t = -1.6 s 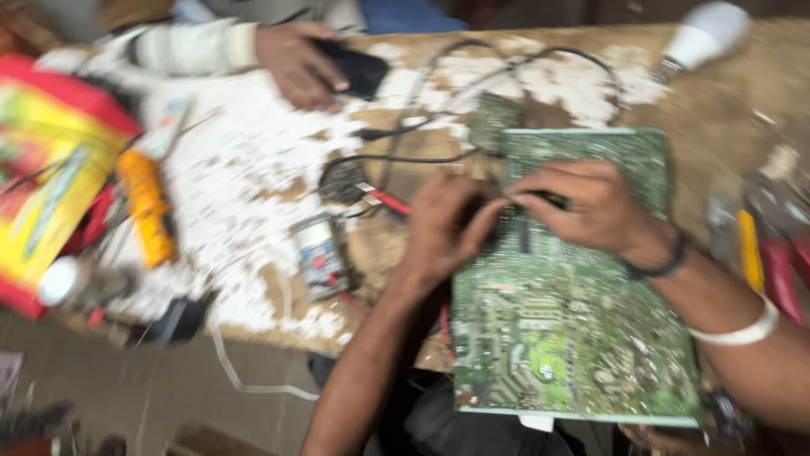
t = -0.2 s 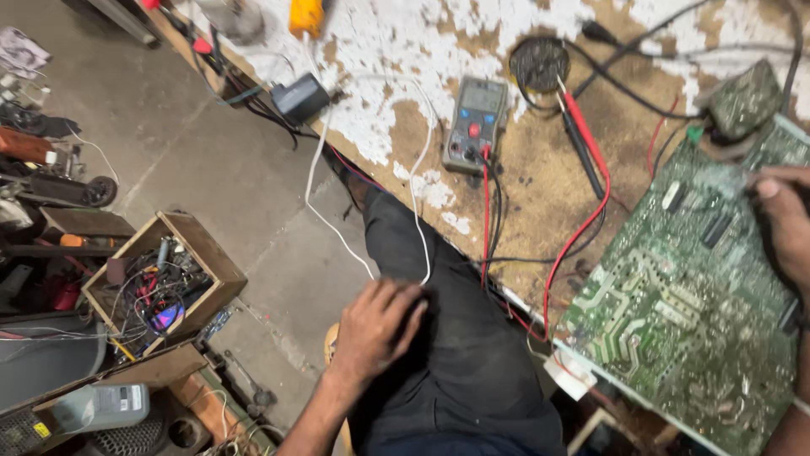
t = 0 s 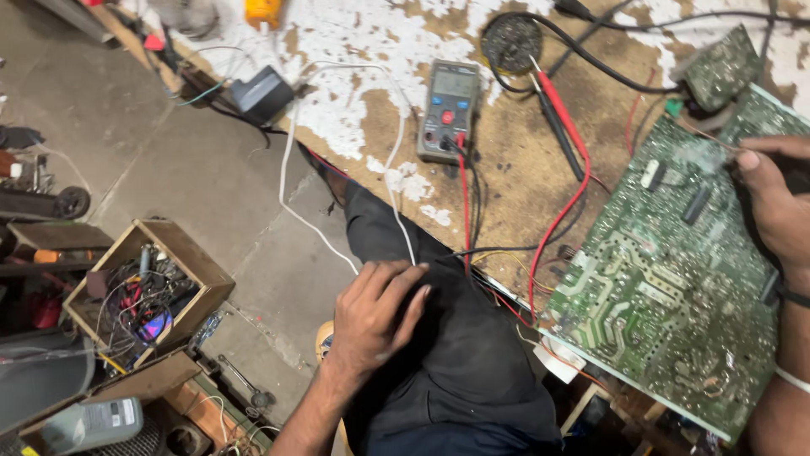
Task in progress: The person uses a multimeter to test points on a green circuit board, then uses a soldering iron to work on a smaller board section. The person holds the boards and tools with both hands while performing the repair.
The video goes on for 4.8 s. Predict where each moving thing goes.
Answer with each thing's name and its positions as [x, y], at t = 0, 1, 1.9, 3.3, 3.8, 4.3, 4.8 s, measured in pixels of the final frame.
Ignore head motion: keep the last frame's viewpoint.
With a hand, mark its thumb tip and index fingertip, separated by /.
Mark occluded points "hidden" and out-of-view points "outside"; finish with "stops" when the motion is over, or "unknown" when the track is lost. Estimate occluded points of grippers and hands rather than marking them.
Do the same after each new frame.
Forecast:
red multimeter probe: [559, 106] [531, 87] [672, 138] [730, 143] [706, 144] [700, 142] [713, 130]
black multimeter probe: [559, 132] hidden [624, 166] [644, 173] [639, 166] [617, 159] [627, 153]
left hand: [425, 287]/[420, 265] [540, 57]/[577, 13] [717, 145]/[724, 125] [756, 151]/[756, 112] [720, 151]/[713, 130] [729, 148]/[719, 133] [741, 133]/[743, 105]
right hand: [742, 155]/[744, 155] [721, 159]/[727, 144] [729, 150]/[727, 139] [696, 187]/[717, 172] [721, 176]/[753, 152] [706, 179]/[728, 166] [713, 167]/[728, 153]

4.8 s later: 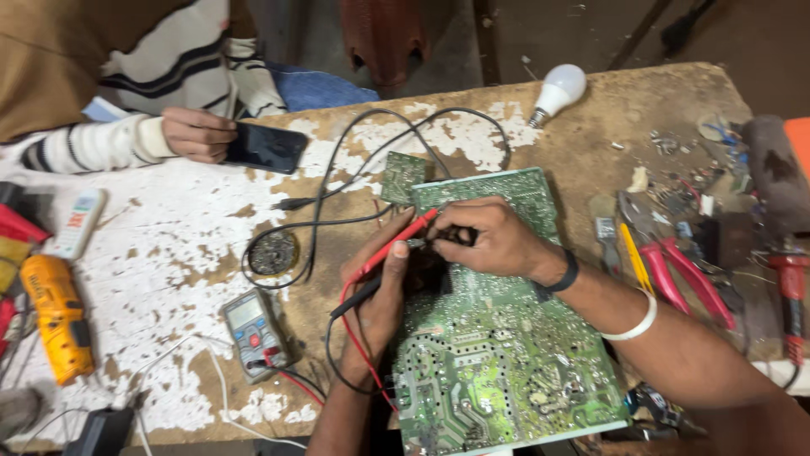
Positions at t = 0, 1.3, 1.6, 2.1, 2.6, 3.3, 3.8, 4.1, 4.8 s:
red multimeter probe: [399, 241] [411, 263] [411, 262] [388, 266] [381, 271] [372, 266] [372, 260] [368, 256] [377, 257]
black multimeter probe: [361, 294] [393, 299] [400, 294] [384, 304] [371, 311] [349, 308] [348, 304] [341, 298] [355, 297]
left hand: [402, 242]/[403, 215] [435, 261]/[428, 230] [442, 269]/[425, 235] [419, 263]/[405, 241] [406, 262]/[398, 242] [397, 266]/[391, 247] [397, 260]/[395, 242] [391, 253]/[390, 237] [397, 257]/[399, 236]
right hand: [432, 248]/[432, 235] [451, 248]/[447, 247] [455, 245]/[452, 247] [461, 227]/[446, 217] [438, 236]/[432, 212] [427, 273]/[404, 238] [436, 263]/[422, 251] [438, 258]/[421, 251] [441, 272]/[429, 263]

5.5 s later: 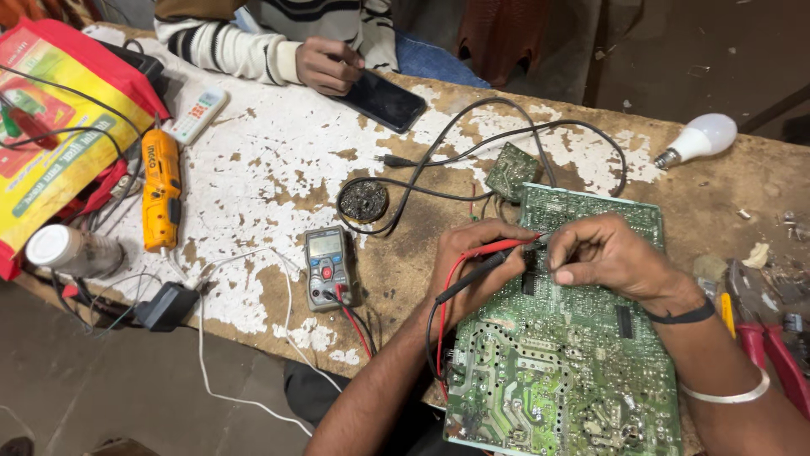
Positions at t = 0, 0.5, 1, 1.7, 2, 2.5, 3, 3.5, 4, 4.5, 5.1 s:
red multimeter probe: [502, 246] [491, 249] [474, 230] [474, 227] [469, 228] [480, 236] [504, 221] [495, 235] [573, 229] [580, 277] [586, 257]
black multimeter probe: [475, 274] [455, 280] [429, 258] [423, 252] [420, 255] [441, 268] [439, 257] [468, 285] [451, 249] [544, 248] [576, 233]
left hand: [516, 259]/[525, 235] [514, 256]/[516, 236] [503, 240]/[504, 225] [493, 234]/[495, 219] [492, 236]/[493, 219] [503, 242]/[507, 225] [483, 225]/[477, 210] [506, 249]/[491, 240] [477, 218]/[460, 197] [479, 229]/[465, 226] [464, 161]/[443, 151]
right hand: [558, 277]/[555, 268] [557, 280]/[551, 275] [566, 222]/[550, 200] [550, 230]/[538, 214] [548, 234]/[535, 216] [558, 222]/[563, 172] [533, 240]/[533, 221] [521, 252]/[516, 228] [558, 217]/[571, 202] [527, 252]/[518, 223] [549, 232]/[539, 220]

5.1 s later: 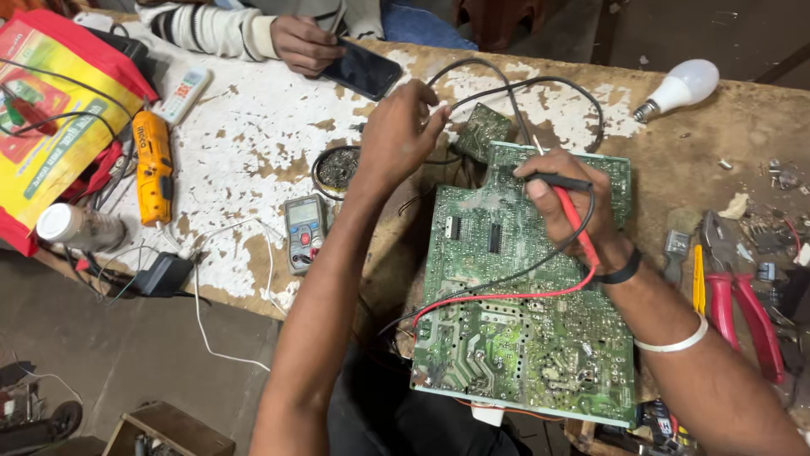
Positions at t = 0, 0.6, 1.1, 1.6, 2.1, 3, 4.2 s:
red multimeter probe: [568, 205] [563, 222] [563, 203] [566, 212] [549, 218] [571, 188] [574, 183]
black multimeter probe: [558, 181] [534, 192] [552, 177] [540, 180] [513, 197] [494, 189] hidden
small green circuit board: [483, 133] [472, 135] [488, 113] [503, 140] [501, 142] [510, 131] [507, 143]
left hand: [449, 114]/[428, 106] [469, 137]/[460, 112] [465, 129]/[455, 80] [481, 149]/[478, 104] [499, 195]/[488, 94] [489, 189]/[479, 91] [323, 119]/[377, 83]
right hand: [529, 181]/[522, 170] [529, 188]/[517, 187] [512, 179]/[516, 164] [519, 180]/[528, 167] [501, 199]/[510, 178] [532, 162]/[541, 138] [536, 150]/[534, 134]

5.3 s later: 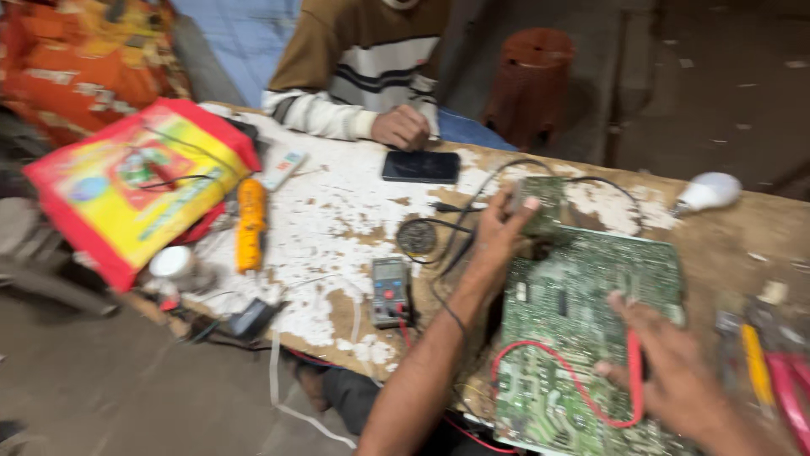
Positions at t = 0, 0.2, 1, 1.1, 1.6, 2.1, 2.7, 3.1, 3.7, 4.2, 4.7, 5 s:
red multimeter probe: [635, 361] [631, 389] [673, 367] stops
small green circuit board: [539, 206] [547, 206] [551, 207] [548, 204] [559, 202] [555, 207] [565, 206] [558, 207] [532, 205] [524, 207] stops
red and black soldering iron: outside outside outside outside outside outside outside outside [692, 244] [638, 286] stops
left hand: [533, 204]/[520, 185] [534, 206]/[534, 184] [528, 199]/[540, 193] [531, 201]/[537, 192] [541, 196]/[551, 183] [541, 196]/[549, 186] [548, 196]/[555, 185] [536, 195]/[550, 188] [507, 189]/[508, 186] [493, 188]/[502, 191] [493, 195]/[511, 203] [493, 197]/[511, 204]
right hand: [600, 367]/[616, 292] [590, 392]/[613, 323] [783, 393]/[792, 354] outside outside outside outside outside [695, 257]/[709, 240] [641, 302]/[651, 283] [639, 311]/[646, 293] [635, 309]/[646, 291]

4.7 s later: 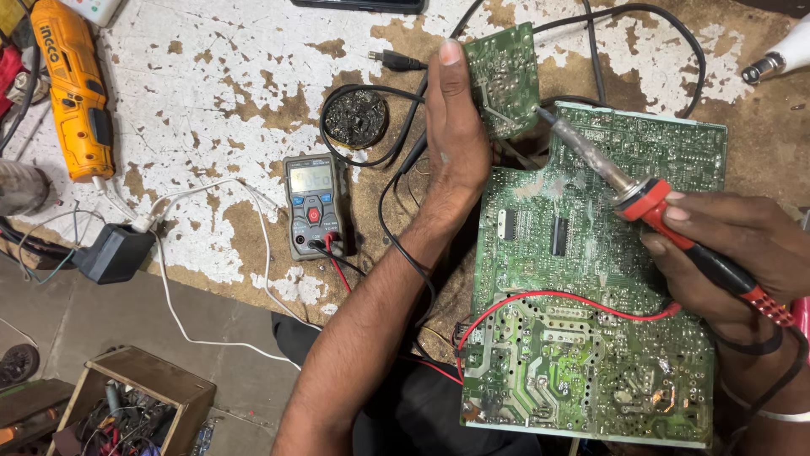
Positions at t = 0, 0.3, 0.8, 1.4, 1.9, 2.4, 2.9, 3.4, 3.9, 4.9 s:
small green circuit board: [502, 80] [501, 82] [504, 82] [503, 81] [549, 67] [551, 73] [549, 72] [546, 69] [545, 64] [537, 51]
red and black soldering iron: [657, 210] [657, 208] [660, 201] [659, 203] [703, 171] [701, 172] [691, 179] [686, 179] [692, 177] [713, 154]
left hand: [447, 61]/[481, 60] [446, 66]/[481, 61] [448, 69]/[479, 63] [449, 72]/[480, 69] [508, 70]/[507, 64] [515, 84]/[511, 56] [512, 81]/[510, 61] [513, 82]/[508, 55] [512, 73]/[510, 57] [497, 58]/[504, 59]
right hand: [650, 233]/[670, 216] [647, 234]/[672, 214] [655, 232]/[683, 211] [652, 231]/[682, 209] [696, 209]/[728, 187] [697, 210]/[727, 187] [681, 213]/[716, 197] [677, 213]/[716, 187] [677, 209]/[715, 186] [712, 182]/[735, 161]

